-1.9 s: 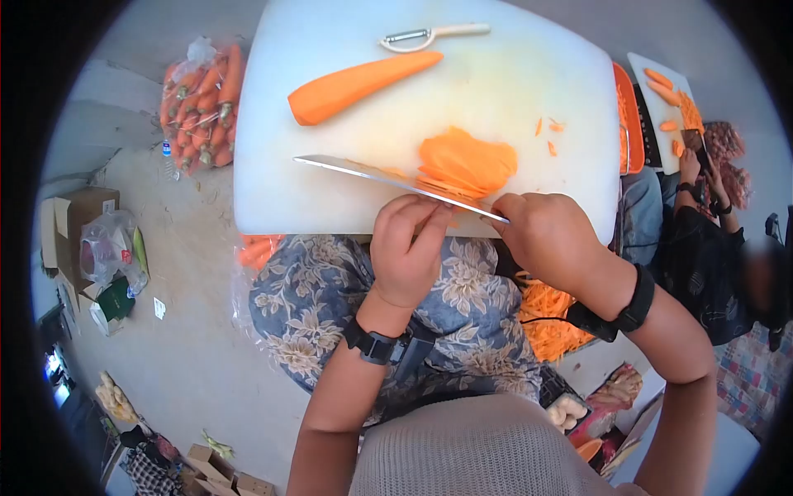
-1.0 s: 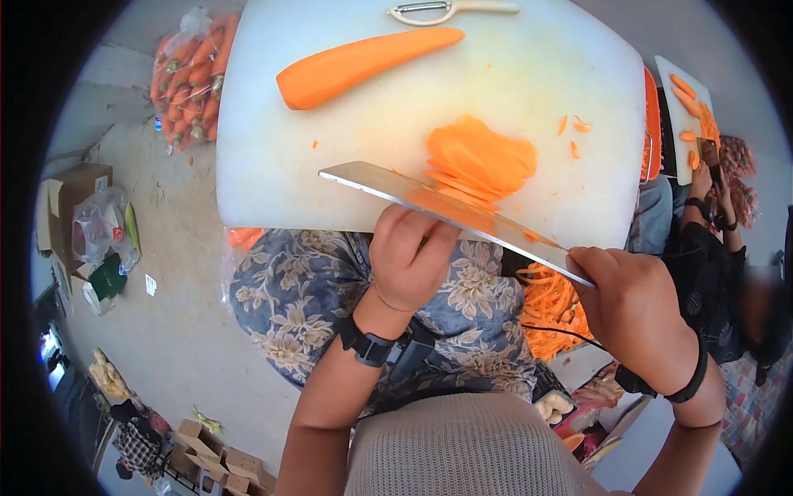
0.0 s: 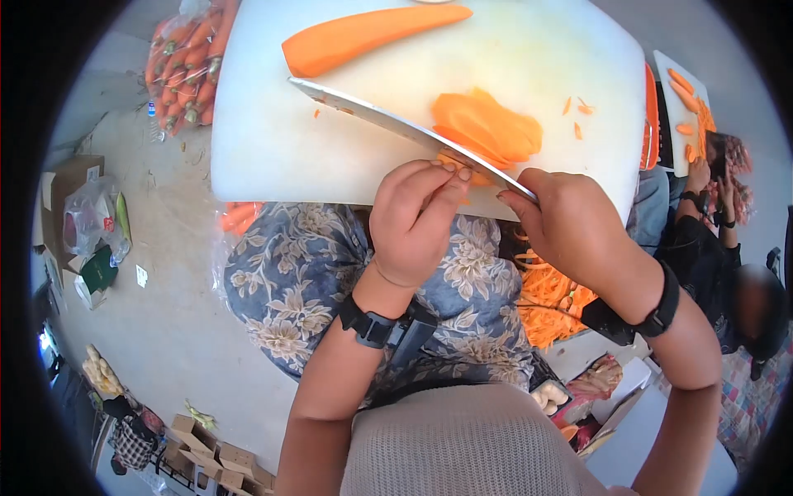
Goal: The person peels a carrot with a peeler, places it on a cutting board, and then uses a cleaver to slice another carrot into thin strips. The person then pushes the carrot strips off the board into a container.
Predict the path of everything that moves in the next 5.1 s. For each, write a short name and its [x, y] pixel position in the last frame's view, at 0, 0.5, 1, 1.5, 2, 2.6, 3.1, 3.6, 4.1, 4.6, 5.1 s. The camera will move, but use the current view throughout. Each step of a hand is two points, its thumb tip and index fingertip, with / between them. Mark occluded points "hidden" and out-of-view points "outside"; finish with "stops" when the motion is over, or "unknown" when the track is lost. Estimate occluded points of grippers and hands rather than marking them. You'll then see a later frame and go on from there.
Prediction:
steel cleaver: [415, 131] [434, 146] [438, 159] [446, 150] [436, 142] [415, 120] [439, 138] [440, 136] [424, 137] [389, 134] [555, 41]
left hand: [458, 189]/[461, 180] [452, 193]/[459, 178] [451, 198]/[459, 177] [453, 190]/[456, 180] [452, 189]/[455, 183] [447, 189]/[455, 171] [439, 192]/[453, 168] [452, 182]/[451, 177] [450, 184]/[449, 176] [449, 187]/[453, 180] [453, 175]/[447, 150]
right hand: [511, 199]/[523, 193] [558, 244]/[571, 236] [575, 249]/[577, 232] [578, 248]/[577, 228] [556, 226]/[565, 218] [533, 206]/[550, 199] [560, 225]/[572, 216] [561, 221]/[575, 218] [546, 210]/[570, 214] [494, 193]/[517, 197] [619, 200]/[620, 209]

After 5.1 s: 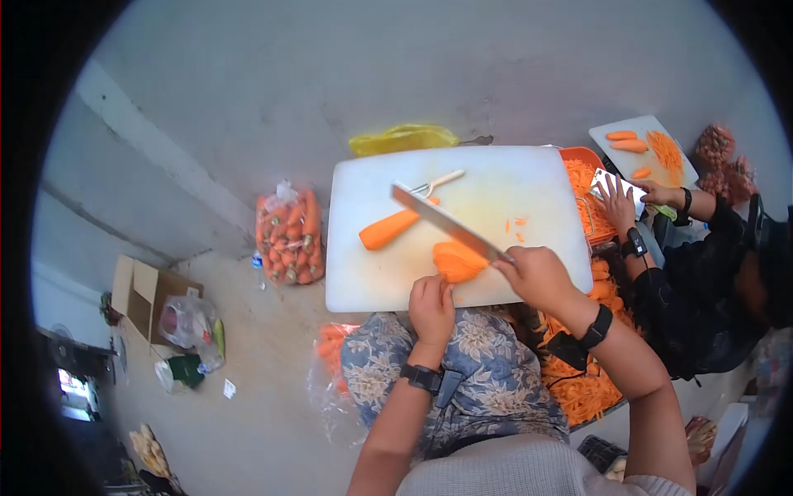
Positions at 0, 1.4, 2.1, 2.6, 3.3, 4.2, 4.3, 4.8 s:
steel cleaver: [449, 224] [512, 218] [501, 223] [503, 234] [497, 246] [488, 248] [487, 235] [486, 234]
sliced carrot: [457, 262] [481, 249] [490, 254] [485, 254] [486, 255] [476, 255] stops
left hand: [448, 288]/[442, 277] [489, 270]/[476, 233] [494, 271]/[483, 245] [489, 267]/[478, 243] [490, 274]/[478, 246] [482, 274]/[482, 254] stops
right hand: [494, 264]/[512, 269] [539, 258]/[548, 266] [540, 252]/[555, 258] [548, 255]/[561, 256] [546, 266]/[555, 265] [539, 268]/[544, 262] [537, 263]/[543, 257] [539, 254]/[544, 248]

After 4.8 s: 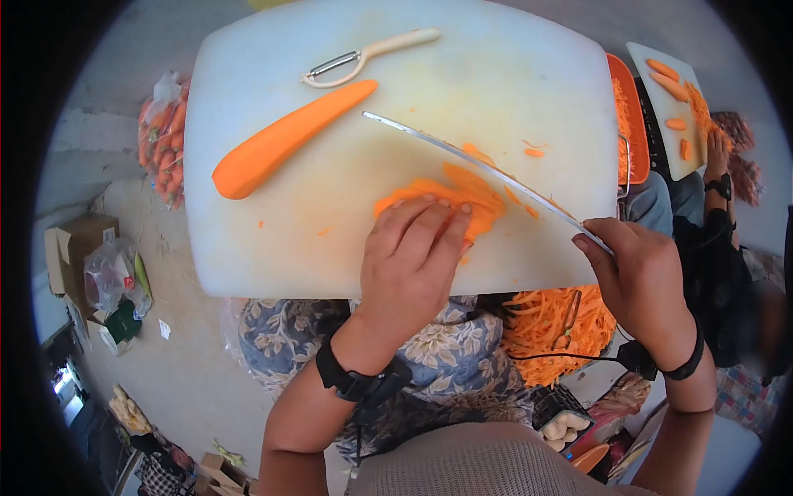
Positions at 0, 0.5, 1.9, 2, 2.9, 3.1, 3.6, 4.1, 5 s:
steel cleaver: [481, 165] [475, 194] [435, 169] [440, 164] [431, 179] [446, 201] [416, 191] [445, 205] [432, 191]
sliced carrot: [452, 201] [450, 203] [449, 200] [450, 200] [450, 199] [459, 203] [455, 195] [462, 193] [471, 194]
left hand: [458, 244]/[470, 209] [457, 244]/[466, 210] [466, 246]/[462, 204] [466, 246]/[466, 204] [468, 244]/[468, 204] [467, 246]/[460, 208] [464, 244]/[458, 210] [465, 246]/[458, 211] [466, 261]/[457, 215]
right hand: [583, 245]/[595, 237] [579, 249]/[596, 249] [532, 221]/[555, 222] [535, 222]/[556, 225] [537, 233]/[560, 233] [557, 256]/[572, 249] [532, 243]/[541, 238] [549, 265]/[570, 265] [527, 259]/[553, 259]

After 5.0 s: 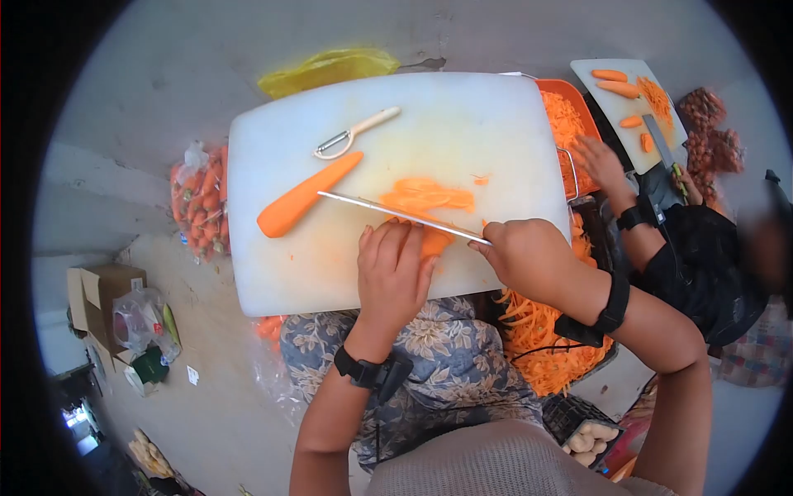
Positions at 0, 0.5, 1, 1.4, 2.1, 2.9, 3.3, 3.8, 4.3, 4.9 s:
steel cleaver: [403, 216] [403, 235] [410, 237] [390, 221] [404, 241] [416, 230] [404, 219] [388, 228] [396, 237] [390, 240]
sliced carrot: [428, 213] [424, 217] [423, 215] [421, 221] stops
left hand: [434, 260]/[420, 227] [429, 269]/[414, 240] [428, 269]/[413, 243] [425, 266]/[412, 241] [427, 270]/[412, 244] [423, 268]/[405, 243] [423, 268]/[408, 245] [424, 270]/[406, 246] [427, 268]/[410, 244] [423, 270]/[403, 248]
right hand: [475, 250]/[498, 249] [485, 268]/[500, 266] [502, 271]/[506, 267] [463, 253]/[482, 251] [493, 263]/[502, 258] [490, 255]/[507, 252] [475, 245]/[492, 243] [469, 254]/[492, 253] [487, 256]/[494, 251] [467, 264]/[490, 259]

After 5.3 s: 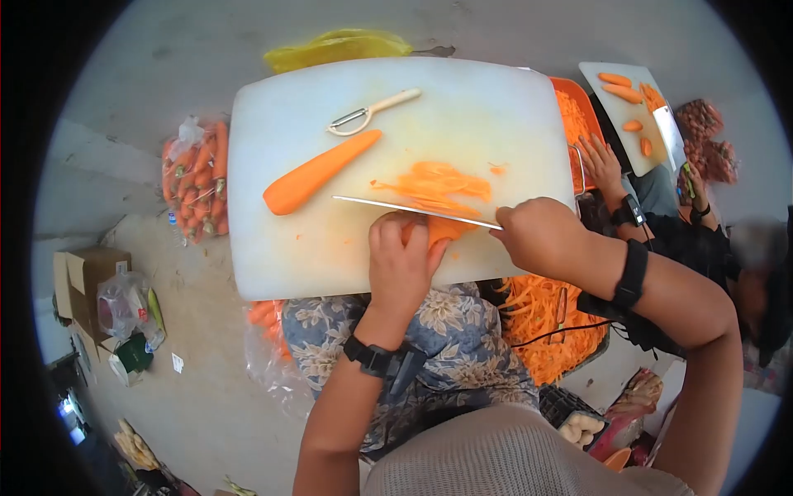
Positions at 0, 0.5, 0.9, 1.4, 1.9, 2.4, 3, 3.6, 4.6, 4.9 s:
steel cleaver: [415, 211] [406, 198] [417, 216] [404, 201] [411, 216] [397, 208] [408, 216] [394, 211] [392, 205] [395, 200]
left hand: [442, 244]/[423, 216] [441, 242]/[421, 217] [440, 242]/[420, 222] [444, 244]/[422, 219] [439, 243]/[416, 219] [441, 243]/[419, 218] [438, 243]/[414, 224] [442, 241]/[417, 221] [423, 260]/[412, 230] [435, 262]/[417, 226]
right hand: [494, 237]/[511, 232] [483, 235]/[505, 233] [501, 247]/[518, 242] [478, 231]/[496, 228] [490, 247]/[513, 243] [473, 236]/[489, 231] [485, 249]/[508, 247] [480, 240]/[489, 237] [468, 238]/[482, 236] [470, 236]/[481, 233]

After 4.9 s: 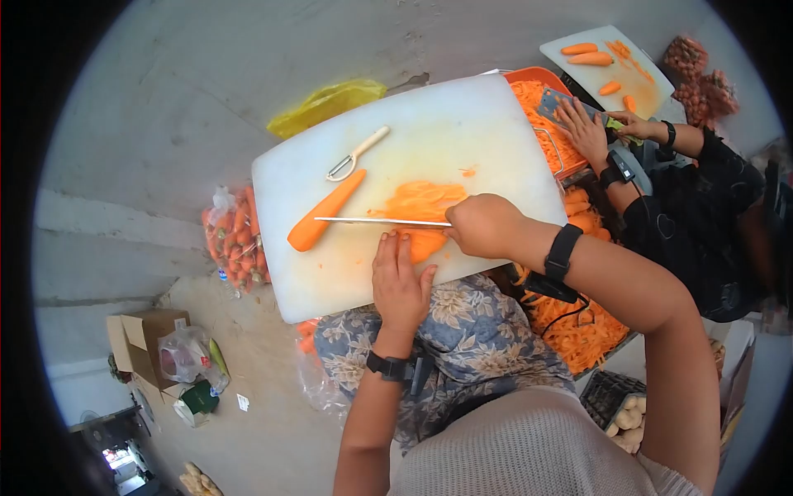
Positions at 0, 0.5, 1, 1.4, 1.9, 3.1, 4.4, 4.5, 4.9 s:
steel cleaver: [382, 221] [381, 234] [390, 223] [397, 235] [401, 240] [399, 238] [408, 230] [395, 227] [390, 223]
right hand: [451, 235]/[464, 231] [463, 241]/[465, 239] [455, 240]/[479, 234] [468, 249]/[490, 242] [491, 248]/[488, 245] [468, 245]/[484, 238] [466, 244]/[483, 238] [453, 242]/[469, 237] [453, 243]/[471, 237]

